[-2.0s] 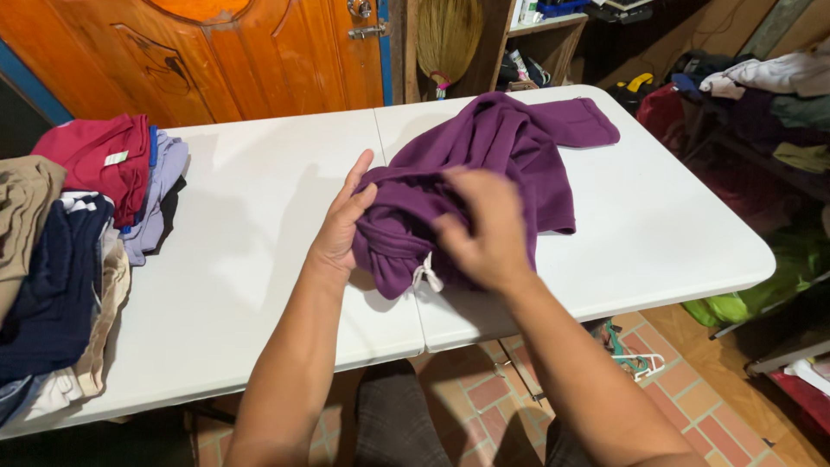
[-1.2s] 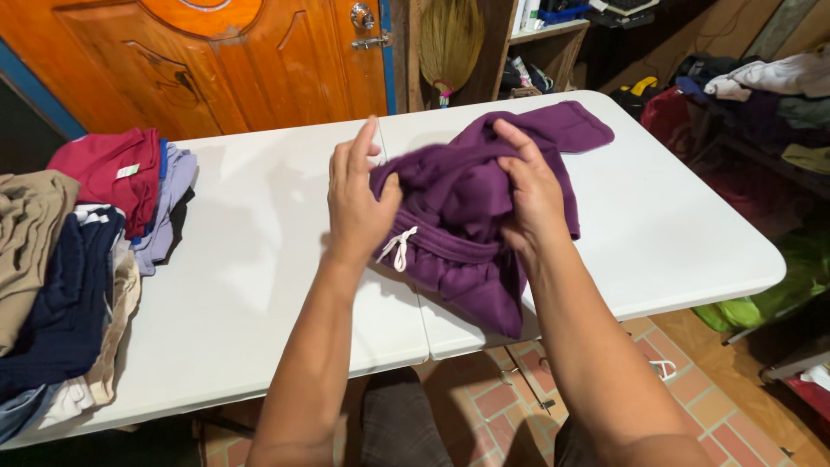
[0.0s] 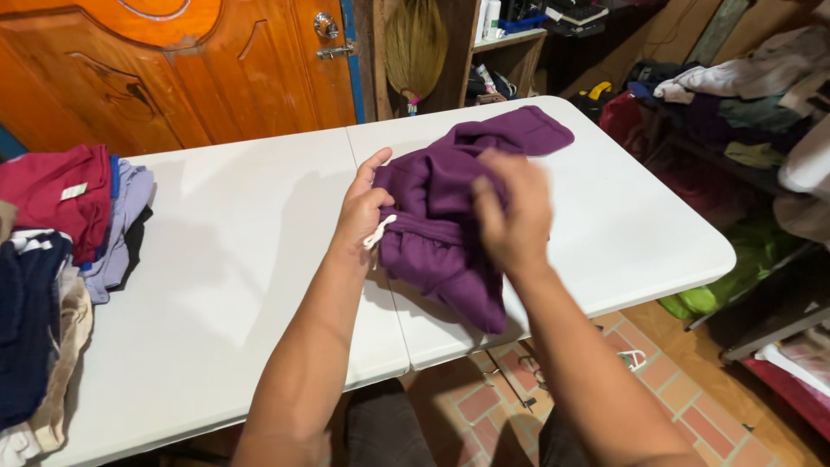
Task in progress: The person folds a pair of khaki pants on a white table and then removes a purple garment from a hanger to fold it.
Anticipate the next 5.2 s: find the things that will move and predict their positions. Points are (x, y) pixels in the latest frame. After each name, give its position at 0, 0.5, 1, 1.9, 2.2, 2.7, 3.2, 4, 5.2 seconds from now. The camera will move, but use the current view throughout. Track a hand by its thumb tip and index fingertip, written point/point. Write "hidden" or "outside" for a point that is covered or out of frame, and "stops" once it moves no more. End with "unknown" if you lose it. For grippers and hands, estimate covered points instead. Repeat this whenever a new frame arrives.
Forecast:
purple drawstring pants: (451, 214) (461, 215) (460, 230) (441, 214) (434, 213) (465, 233) (466, 236) (449, 241) (444, 227)
left hand: (390, 201)/(394, 150) (389, 196)/(391, 134) (437, 203)/(419, 145) (329, 158)/(320, 127) (343, 159)/(336, 124) (377, 162)/(350, 132) (429, 204)/(458, 159) (387, 192)/(356, 128) (336, 154)/(308, 114)
right hand: (477, 185)/(487, 156) (517, 164)/(526, 127) (465, 164)/(465, 136) (473, 206)/(465, 149) (435, 207)/(436, 154) (495, 137)/(496, 105) (489, 147)/(489, 118) (470, 204)/(471, 168) (499, 146)/(501, 126)

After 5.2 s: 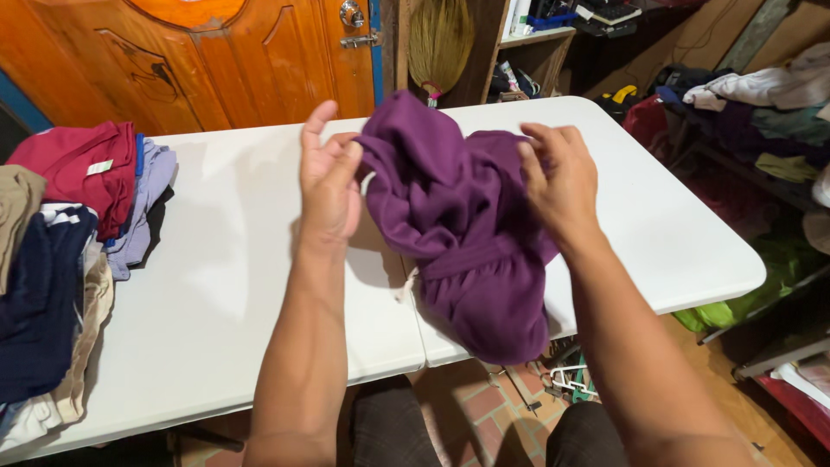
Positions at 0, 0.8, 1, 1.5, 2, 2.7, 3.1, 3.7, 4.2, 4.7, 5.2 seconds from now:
purple drawstring pants: (460, 227) (460, 239) (460, 236) (471, 244) (455, 240) (487, 249) (500, 231) (519, 231) (516, 256) (517, 270) (477, 235)
left hand: (356, 147)/(331, 105) (364, 158)/(353, 112) (364, 156)/(341, 115) (427, 203)/(452, 177) (424, 196)/(424, 164) (482, 160)/(477, 114) (418, 142)/(422, 109) (474, 225)/(497, 202) (490, 190)/(510, 161) (508, 197)/(521, 167) (432, 88)/(410, 50)
right hand: (522, 148)/(525, 128) (462, 201)/(458, 124) (484, 169)/(474, 106) (480, 162)/(477, 127) (458, 225)/(450, 171) (509, 178)/(549, 111) (582, 143)/(587, 107) (606, 125)/(610, 94) (587, 176)/(579, 147) (554, 211)/(553, 175) (557, 202)/(548, 174)

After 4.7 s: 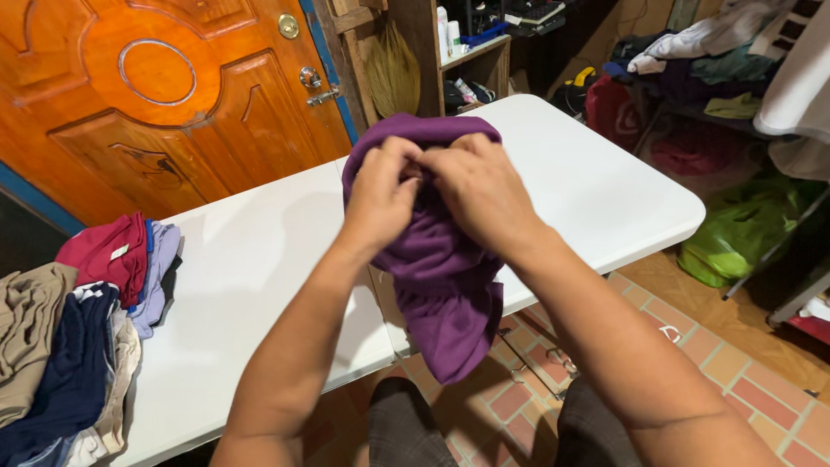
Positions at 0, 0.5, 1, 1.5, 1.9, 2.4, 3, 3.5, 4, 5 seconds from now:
purple drawstring pants: (431, 240) (403, 221) (428, 246) (417, 182) (430, 205) (429, 216) (437, 223) (424, 221) (435, 232) (403, 233)
left hand: (417, 183)/(415, 157) (337, 114)/(313, 90) (420, 180)/(424, 145) (354, 134)/(348, 71) (425, 159)/(398, 90) (419, 202)/(419, 117) (433, 226)/(433, 155) (404, 194)/(382, 141) (438, 207)/(421, 160) (438, 239)/(453, 177)
right hand: (442, 184)/(423, 156) (458, 178)/(440, 156) (443, 146)/(436, 147) (493, 75)/(486, 86) (464, 115)/(447, 125) (478, 137)/(463, 148) (471, 183)/(458, 187) (497, 205)/(490, 215) (467, 252)/(463, 224) (454, 240)/(471, 231)

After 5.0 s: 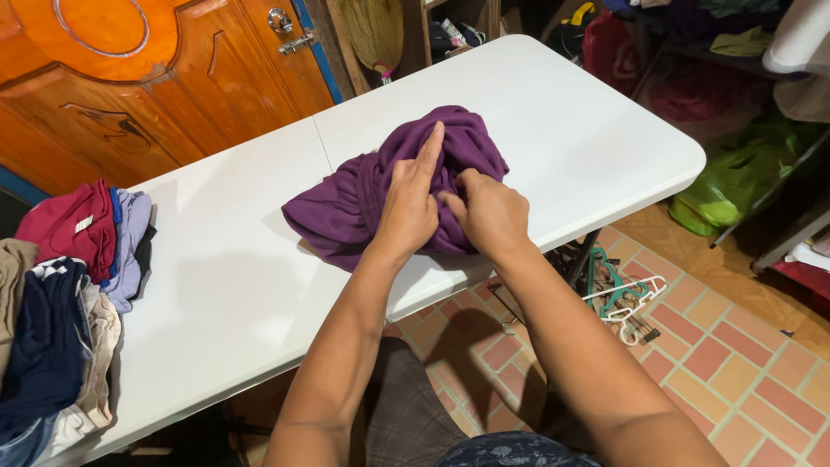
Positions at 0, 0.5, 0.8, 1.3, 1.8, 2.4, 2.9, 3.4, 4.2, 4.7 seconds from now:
purple drawstring pants: (389, 192) (386, 187) (403, 182) (400, 143) (391, 190) (352, 187) (349, 191) (349, 188) (339, 189) (337, 183)
left hand: (427, 196)/(441, 127) (425, 180)/(414, 124) (375, 187)/(328, 141) (289, 153)/(267, 85) (395, 140)/(358, 98) (370, 228)/(354, 186) (400, 230)/(391, 191) (429, 254)/(450, 217) (404, 207)/(404, 181) (436, 188)/(444, 167)
right hand: (444, 197)/(461, 187) (451, 182)/(450, 179) (481, 129)/(480, 129) (619, 26)/(620, 35) (476, 104)/(478, 111) (485, 143)/(480, 137) (448, 238)/(444, 213) (459, 249)/(450, 245) (445, 240)/(446, 210) (450, 221)/(456, 204)

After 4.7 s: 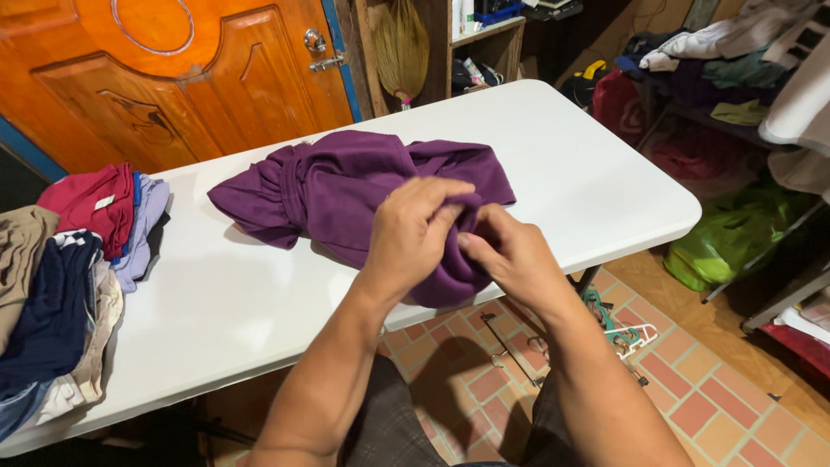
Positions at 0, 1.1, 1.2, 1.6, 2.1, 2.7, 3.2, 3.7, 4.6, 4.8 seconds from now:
purple drawstring pants: (366, 192) (380, 200) (381, 198) (378, 198) (405, 212) (373, 202) (433, 168) (386, 183) (407, 173) (415, 179)
left hand: (455, 206)/(465, 187) (482, 238)/(505, 177) (460, 225)/(490, 165) (486, 217)/(474, 163) (409, 165)/(398, 123) (476, 169)/(472, 112) (302, 188)/(272, 154) (316, 194)/(279, 168) (229, 201)/(206, 183) (258, 195)/(241, 172)
right hand: (463, 239)/(470, 225) (519, 179)/(510, 190) (529, 171)/(521, 184) (514, 189)/(503, 181) (520, 196)/(516, 175) (487, 201)/(492, 169) (713, 78)/(723, 71) (426, 224)/(440, 156) (548, 161)/(535, 133) (512, 168)/(501, 128)

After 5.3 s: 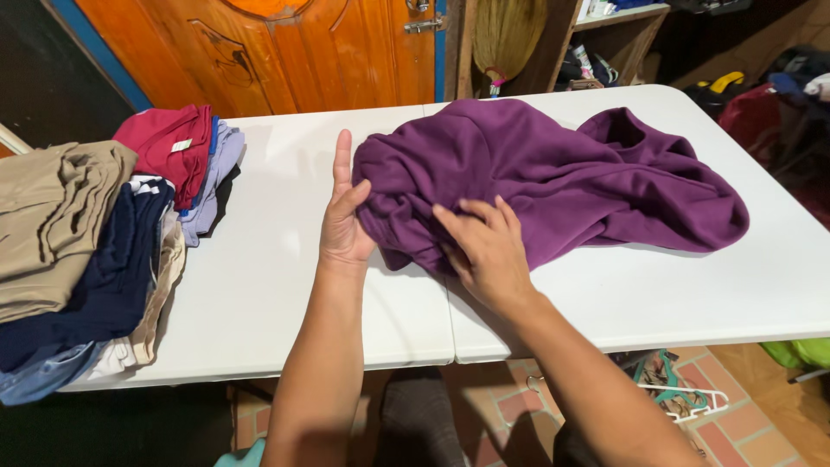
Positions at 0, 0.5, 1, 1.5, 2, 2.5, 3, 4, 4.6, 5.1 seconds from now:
purple drawstring pants: (525, 182) (521, 188) (520, 188) (500, 197) (509, 201) (523, 191) (540, 191) (524, 204) (521, 199) (513, 210)
left hand: (369, 185)/(347, 131) (363, 186)/(338, 131) (368, 193)/(354, 129) (397, 179)/(373, 134) (450, 212)/(432, 148) (393, 183)/(369, 130) (427, 217)/(411, 145) (410, 203)/(412, 156) (405, 206)/(397, 154) (349, 185)/(321, 153)
right hand: (442, 251)/(436, 207) (449, 295)/(447, 278) (441, 217)/(457, 174) (524, 149)/(527, 113) (498, 151)/(506, 113) (555, 126)/(563, 96) (460, 205)/(518, 135) (453, 271)/(456, 269) (456, 234)/(462, 232) (577, 235)/(576, 236)

